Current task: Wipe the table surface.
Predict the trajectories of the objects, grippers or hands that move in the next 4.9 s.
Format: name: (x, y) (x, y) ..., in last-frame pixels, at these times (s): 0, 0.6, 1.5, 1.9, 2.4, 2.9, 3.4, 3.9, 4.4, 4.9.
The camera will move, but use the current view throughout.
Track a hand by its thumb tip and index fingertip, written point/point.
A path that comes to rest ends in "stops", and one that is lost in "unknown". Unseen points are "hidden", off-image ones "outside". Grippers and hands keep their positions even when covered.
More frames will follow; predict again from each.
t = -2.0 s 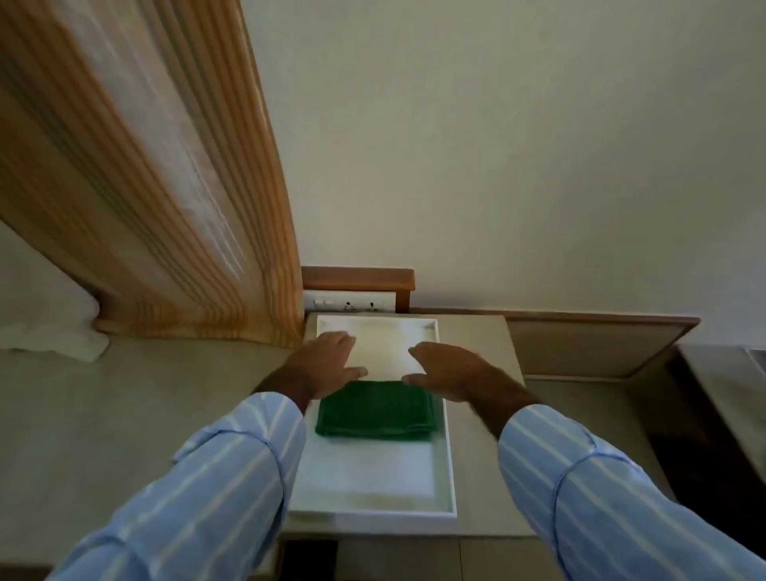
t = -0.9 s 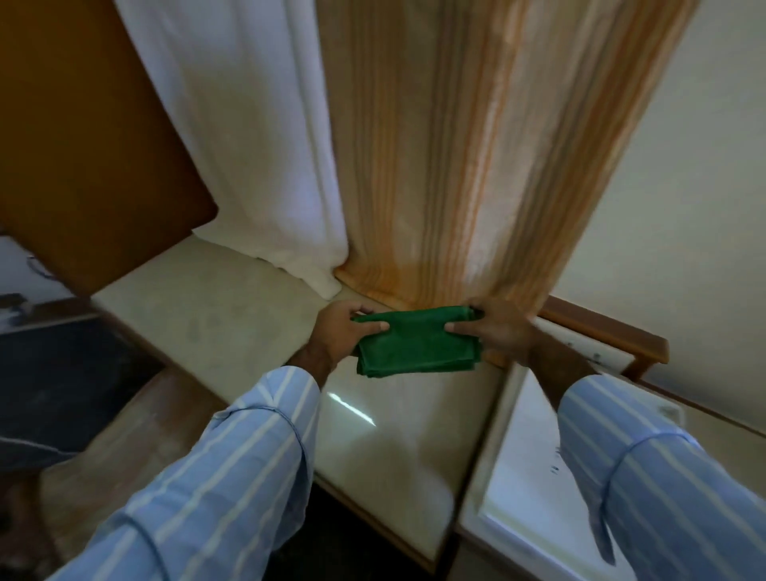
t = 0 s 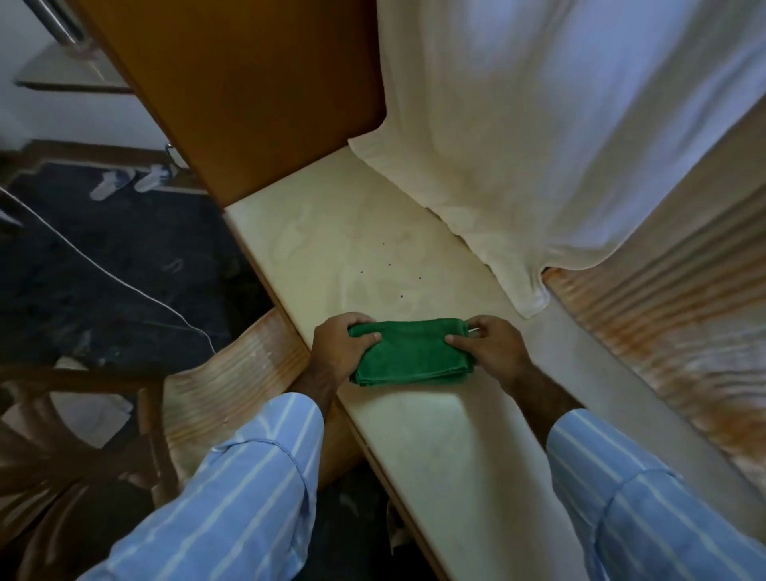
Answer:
green folded cloth: (410, 351) (402, 324) (367, 273) (350, 271) (352, 302) (419, 263) (385, 284) (380, 270) (375, 275) (273, 333)
left hand: (377, 337)/(373, 329) (432, 347)/(411, 320) (384, 295)/(374, 272) (367, 288)/(357, 270) (366, 318)/(363, 303) (431, 283)/(428, 265) (397, 316)/(395, 284) (407, 304)/(387, 269) (357, 274)/(341, 257) (255, 341)/(250, 337)
right hand: (443, 340)/(457, 335) (463, 316)/(465, 297) (456, 316)/(467, 289) (456, 315)/(467, 289) (436, 324)/(466, 288) (429, 329)/(466, 285) (427, 335)/(466, 287) (432, 323)/(464, 286) (399, 270)/(408, 267) (300, 321)/(295, 308)

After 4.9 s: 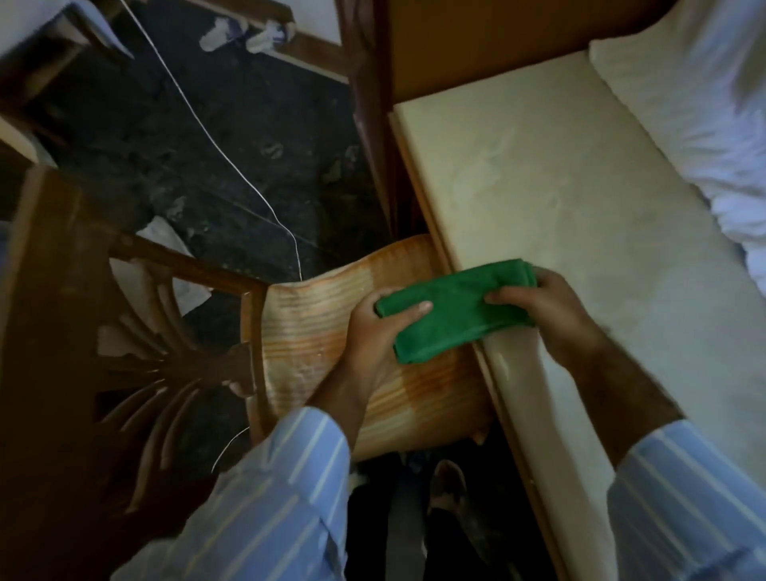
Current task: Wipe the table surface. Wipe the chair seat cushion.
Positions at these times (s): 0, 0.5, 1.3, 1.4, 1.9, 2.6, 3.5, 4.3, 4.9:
green folded cloth: (455, 309) (348, 370) (318, 295) (319, 295) (322, 368) (324, 297) (362, 424) (366, 317) (335, 361)
left hand: (428, 310)/(413, 298) (312, 363)/(315, 360) (327, 318)/(321, 295) (330, 316)/(322, 289) (306, 391)/(325, 362) (323, 318)/(319, 306) (357, 432)/(366, 412) (360, 335)/(374, 317) (351, 382)/(347, 360)
right hand: (490, 302)/(487, 283) (370, 356)/(373, 354) (390, 303)/(404, 289) (392, 315)/(405, 292) (391, 313)/(402, 289) (402, 316)/(413, 293) stops

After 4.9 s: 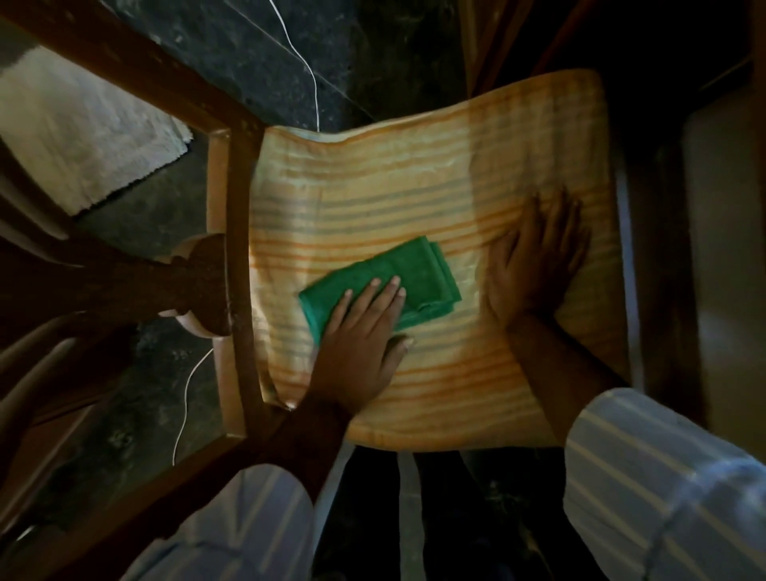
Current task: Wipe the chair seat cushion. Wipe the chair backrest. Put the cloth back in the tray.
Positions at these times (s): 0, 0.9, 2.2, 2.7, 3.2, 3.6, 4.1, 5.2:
green folded cloth: (379, 291) (314, 251) hidden outside hidden hidden hidden hidden
left hand: (405, 334)/(400, 293) (246, 251)/(217, 235) unknown
right hand: (519, 230)/(539, 199) (366, 213)/(368, 208) unknown

